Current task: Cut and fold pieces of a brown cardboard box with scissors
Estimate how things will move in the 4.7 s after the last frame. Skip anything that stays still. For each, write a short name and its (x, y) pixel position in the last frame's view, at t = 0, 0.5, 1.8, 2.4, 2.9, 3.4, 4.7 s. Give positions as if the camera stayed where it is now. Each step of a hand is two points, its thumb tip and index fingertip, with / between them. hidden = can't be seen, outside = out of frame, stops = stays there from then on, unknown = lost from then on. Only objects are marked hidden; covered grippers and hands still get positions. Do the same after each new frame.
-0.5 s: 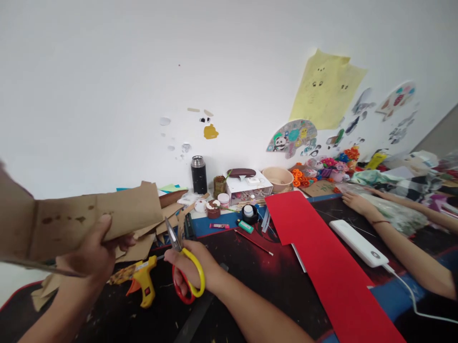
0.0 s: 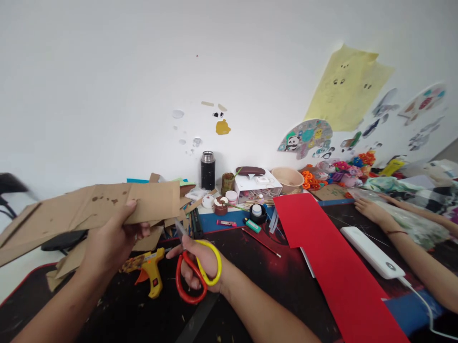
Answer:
stained brown cardboard piece with flap: (93, 210) (111, 208) (117, 202) (164, 212) (160, 210) (130, 190) (132, 200)
scissors with red and yellow handles: (192, 257) (185, 260) (196, 238) (187, 248) (181, 253) (185, 247) (210, 232)
left hand: (141, 202)/(140, 215) (149, 202)/(147, 210) (164, 213)/(163, 212) (156, 203)/(160, 209) (156, 205)/(158, 210) (161, 206)/(160, 200) (155, 205)/(155, 199)
right hand: (186, 226)/(162, 258) (174, 242)/(163, 258) (196, 220)/(199, 240) (180, 238)/(188, 242) (176, 242)/(184, 245) (188, 231)/(192, 242) (206, 215)/(210, 226)

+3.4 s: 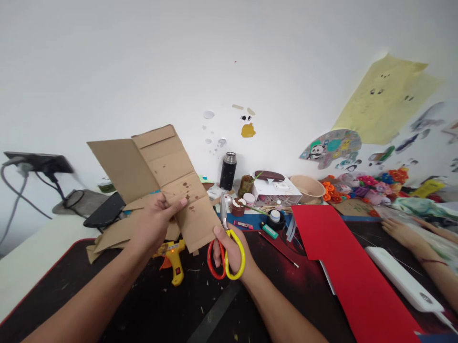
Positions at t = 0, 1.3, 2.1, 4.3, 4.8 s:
stained brown cardboard piece with flap: (166, 181) (166, 191) (172, 195) hidden (174, 196)
scissors with red and yellow handles: (225, 241) (242, 230) (241, 235) (225, 261) (225, 261)
clear plastic ruler: (216, 313) (216, 313) (216, 313) (208, 331) (171, 312)
left hand: (192, 200)/(189, 194) (183, 198)/(184, 192) (181, 202)/(179, 196) unknown
right hand: (214, 226)/(214, 238) (231, 214)/(232, 225) (228, 218)/(232, 232) (219, 332)/(220, 307) (175, 331)/(185, 324)

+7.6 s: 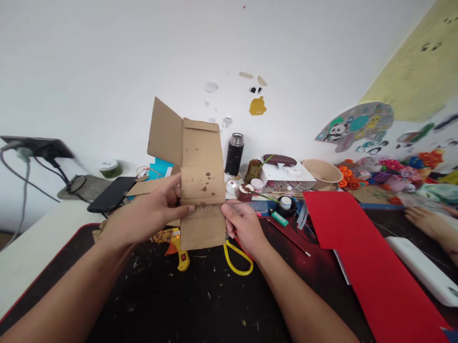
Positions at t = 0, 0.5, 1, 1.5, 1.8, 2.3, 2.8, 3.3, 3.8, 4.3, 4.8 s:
stained brown cardboard piece with flap: (199, 176) (211, 174) (210, 174) stops
clear plastic ruler: (223, 210) (233, 204) (234, 205) (230, 201) stops
left hand: (199, 206)/(202, 174) (211, 210)/(217, 184) (211, 206)/(216, 184) (208, 203)/(214, 183) stops
right hand: (222, 203)/(222, 210) (233, 197)/(233, 209) (233, 198)/(232, 208) (245, 191)/(240, 219) (245, 190)/(239, 217) (243, 189)/(241, 224) (243, 190)/(242, 225) (243, 190)/(242, 223) (242, 190)/(241, 223) (242, 189)/(240, 218) (242, 190)/(241, 218)

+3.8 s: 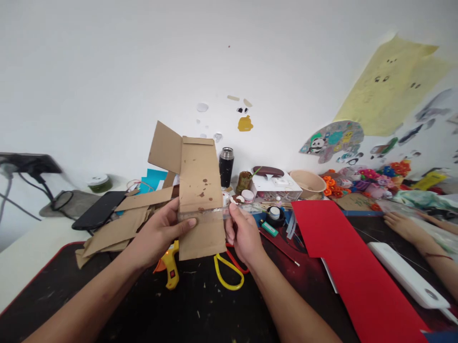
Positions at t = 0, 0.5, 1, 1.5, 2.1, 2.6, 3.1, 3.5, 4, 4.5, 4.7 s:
stained brown cardboard piece with flap: (197, 189) (197, 187) (197, 187) (197, 187) (190, 191) (117, 143) (87, 147) (140, 166) (142, 172) (164, 188) (135, 177)
clear plastic ruler: (221, 213) (221, 213) (221, 213) (220, 212) (218, 215) (222, 233) (187, 295) (209, 301) stops
left hand: (197, 217)/(201, 197) (197, 217)/(201, 195) (197, 217)/(201, 197) (197, 217)/(201, 196) (192, 225)/(197, 203) (137, 190)/(145, 172) (121, 176)/(120, 163) (164, 190)/(163, 180) (182, 196)/(185, 191) (189, 200)/(187, 195) (189, 200)/(186, 194)
right hand: (231, 202)/(230, 235) (231, 202)/(230, 230) (230, 202)/(230, 230) (229, 203)/(229, 233) (227, 207)/(225, 237) (226, 223)/(219, 242) (203, 299)/(187, 296) (204, 233)/(198, 230) (207, 205)/(205, 216) (211, 209)/(207, 217) (208, 212)/(204, 216)

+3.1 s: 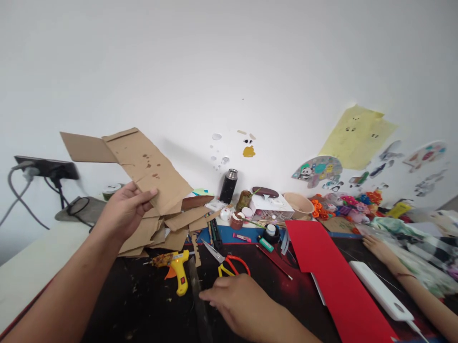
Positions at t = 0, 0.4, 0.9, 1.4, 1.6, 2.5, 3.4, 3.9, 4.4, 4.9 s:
stained brown cardboard piece with flap: (140, 166) (174, 182) (173, 187) (188, 201) (169, 191) (169, 191) (224, 212) (229, 213) (256, 193) (258, 193)
clear plastic ruler: (198, 297) (219, 304) stops
left hand: (161, 189)/(156, 178) (191, 202)/(187, 195) (202, 208)/(201, 205) (206, 212)/(203, 208) (207, 212)/(202, 208) (211, 217)/(207, 214) (217, 238)/(219, 223) (208, 230)/(209, 229) (190, 209)/(193, 192) (194, 204)/(194, 194)
right hand: (214, 301)/(199, 299) (219, 240)/(210, 239) (220, 217)/(215, 228) (224, 221)/(217, 228) (221, 223)/(215, 227) (219, 226)/(214, 230) (229, 218)/(225, 227) (239, 214)/(234, 223) (252, 209)/(247, 220) (251, 209)/(247, 222)

